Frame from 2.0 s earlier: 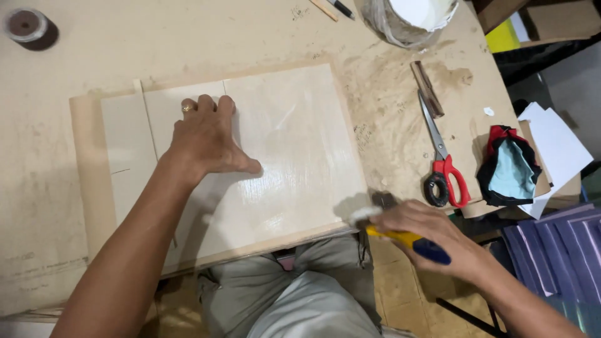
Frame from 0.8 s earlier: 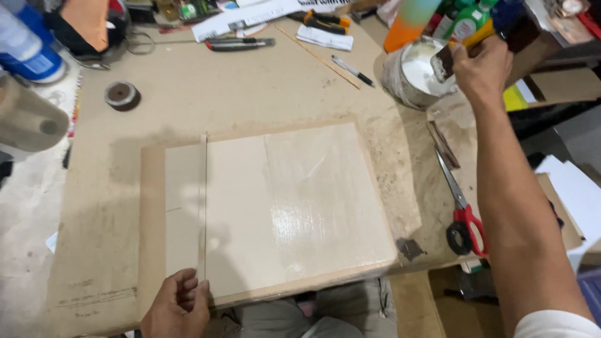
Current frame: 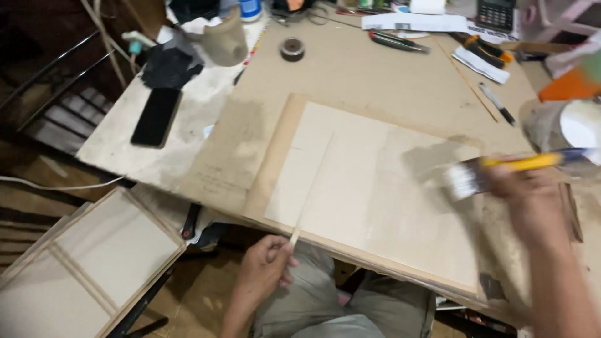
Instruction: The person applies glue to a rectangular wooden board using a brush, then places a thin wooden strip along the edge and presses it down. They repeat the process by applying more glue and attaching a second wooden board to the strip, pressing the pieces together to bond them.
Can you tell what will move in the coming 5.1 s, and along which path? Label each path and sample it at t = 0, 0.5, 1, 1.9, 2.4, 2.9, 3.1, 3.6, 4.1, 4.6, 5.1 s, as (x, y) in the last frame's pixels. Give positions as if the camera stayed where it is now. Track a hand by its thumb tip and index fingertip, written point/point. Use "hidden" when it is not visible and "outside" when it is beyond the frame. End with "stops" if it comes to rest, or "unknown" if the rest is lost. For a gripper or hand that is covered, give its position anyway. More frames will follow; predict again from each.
paintbrush with yellow and blue handle: (518, 165) (331, 161) (451, 106) (392, 163) (334, 93) outside outside outside outside (320, 141) (303, 155)
thin flat pale strip: (313, 190) (313, 184) (282, 211) (290, 181) (293, 169) (296, 157) (295, 177) (256, 146) (244, 157) stops
left hand: (290, 243)/(292, 249) (295, 238)/(299, 248) (239, 221)/(244, 224) (293, 199)/(284, 197) (292, 206)/(284, 209) (289, 205)/(289, 183) (293, 202)/(283, 182) (246, 162)/(239, 149) (299, 236)/(294, 225) (309, 232)/(314, 227) (295, 215)/(305, 222)
right hand: (493, 169)/(495, 162) (329, 172)/(325, 170) (426, 110)/(435, 101) (365, 180)/(370, 166) (329, 106)/(332, 96) outside outside outside (583, 176)/(586, 183) (319, 151)/(316, 149) (300, 159)/(307, 173)

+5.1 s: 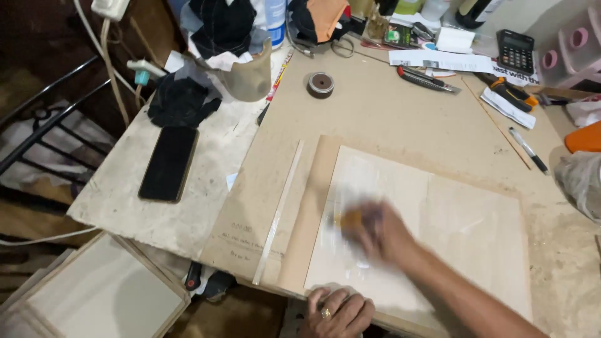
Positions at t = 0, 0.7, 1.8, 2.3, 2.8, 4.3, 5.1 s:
paintbrush with yellow and blue handle: (355, 219) (372, 125) (425, 158) (430, 223) (424, 281) (356, 234) (337, 248)
left hand: (358, 297)/(367, 303) (357, 293)/(366, 302) (358, 296)/(370, 298) (364, 290)/(371, 293) (358, 291)/(375, 291) (335, 279)/(340, 270) (342, 185)/(352, 190)
right hand: (352, 223)/(361, 240) (368, 140)/(364, 137) (422, 167)/(415, 158) (426, 228)/(410, 220) (424, 272)/(419, 277) (349, 249)/(347, 239) (335, 261)/(331, 256)

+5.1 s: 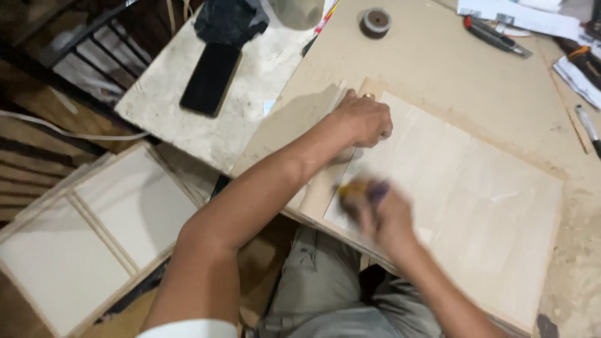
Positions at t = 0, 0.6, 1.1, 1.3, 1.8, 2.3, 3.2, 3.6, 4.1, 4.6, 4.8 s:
paintbrush with yellow and blue handle: (359, 190) (420, 215) (449, 210) (437, 194) (470, 202) (450, 239) (497, 121) (465, 272) (453, 311) (447, 225) (499, 138)
left hand: (373, 134)/(382, 141) (369, 135)/(381, 144) (372, 162)/(384, 142) (371, 173)/(387, 141) (370, 175)/(388, 140) (372, 180)/(385, 139) stops
right hand: (354, 201)/(351, 196) (404, 231)/(392, 224) (425, 216)/(425, 207) (424, 210)/(419, 206) (461, 220)/(460, 217) (446, 256)/(437, 241) (477, 133)/(481, 129) (456, 279)/(437, 261) (438, 307)/(430, 294) (436, 230)/(431, 221) (477, 150)/(481, 143)

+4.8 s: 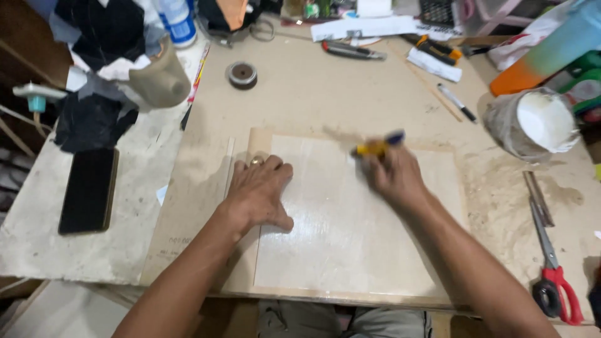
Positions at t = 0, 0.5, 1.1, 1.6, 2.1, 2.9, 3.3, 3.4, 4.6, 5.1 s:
paintbrush with yellow and blue handle: (376, 147) (349, 123) (288, 105) (578, 185) stops
rectangular cream board: (413, 218) (413, 218) (413, 218) (413, 218) (413, 218) (413, 218) (413, 218) (413, 218) (423, 220) (490, 267)
left hand: (286, 228)/(290, 183) (288, 225)/(290, 179) (289, 222)/(286, 197) (307, 224)/(291, 192) (366, 251)/(358, 208) (364, 254)/(366, 208) (373, 262)/(366, 211) (375, 262)/(367, 210) (374, 268)/(367, 208) (364, 264)/(359, 211)
right hand: (367, 161)/(370, 152) (342, 139)/(343, 132) (289, 115)/(289, 108) (583, 176)/(566, 175) (518, 201)/(508, 194) (523, 182)/(517, 187) (501, 198)/(505, 177) (492, 207)/(491, 183) (480, 211)/(476, 210) (577, 260)/(553, 252)

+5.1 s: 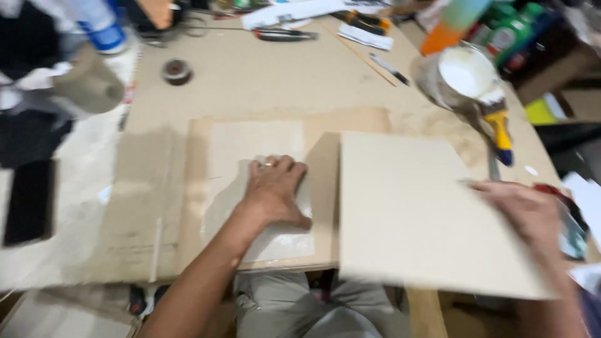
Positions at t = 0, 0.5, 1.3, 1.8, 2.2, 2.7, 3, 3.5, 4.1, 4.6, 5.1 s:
rectangular cream board: (423, 211) (403, 213) (361, 180) (359, 178) (360, 179) (359, 179) (358, 179) (358, 173) (381, 182) stops
left hand: (306, 228)/(299, 180) (307, 228)/(303, 175) (303, 229)/(305, 179) (307, 231)/(304, 181) (306, 230)/(304, 182) (310, 230)/(309, 170) (308, 229)/(308, 174) (303, 224)/(306, 174) (316, 227)/(306, 169) (318, 234)/(308, 169) (317, 233)/(308, 171)
right hand: (496, 189)/(478, 187) (450, 200)/(452, 190) (404, 167)/(405, 161) (397, 171)/(406, 160) (398, 169)/(407, 159) (396, 172)/(405, 163) (393, 174)/(404, 166) (391, 176)/(400, 167) (419, 145)/(410, 146) (356, 189)/(351, 166) (393, 176)/(382, 151)

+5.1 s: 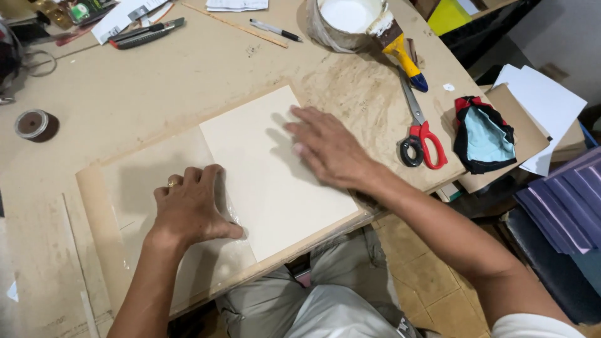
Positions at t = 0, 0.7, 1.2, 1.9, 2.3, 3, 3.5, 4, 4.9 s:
rectangular cream board: (180, 218) (180, 218) (180, 218) (206, 209) (213, 201) (212, 201) (210, 200) (172, 223) (167, 229)
thin wooden skewer: (237, 25) (237, 25) (237, 25) (237, 25) (237, 25) (237, 25) (237, 25) (237, 25) (244, 180)
left hand: (245, 237)/(218, 175) (80, 267)/(81, 246) (140, 259)/(135, 231) (149, 238)/(142, 231) (154, 236)/(154, 211) (157, 237)/(151, 210) (156, 234)/(151, 213) (125, 252)/(103, 229) (236, 219)/(233, 199)
right hand: (294, 153)/(280, 128) (277, 164)/(272, 143) (267, 184)/(260, 152) (274, 186)/(265, 154) (275, 186)/(263, 154) (267, 180)/(257, 152) (236, 129)/(231, 113) (263, 91)/(260, 84) (295, 237)/(279, 220)

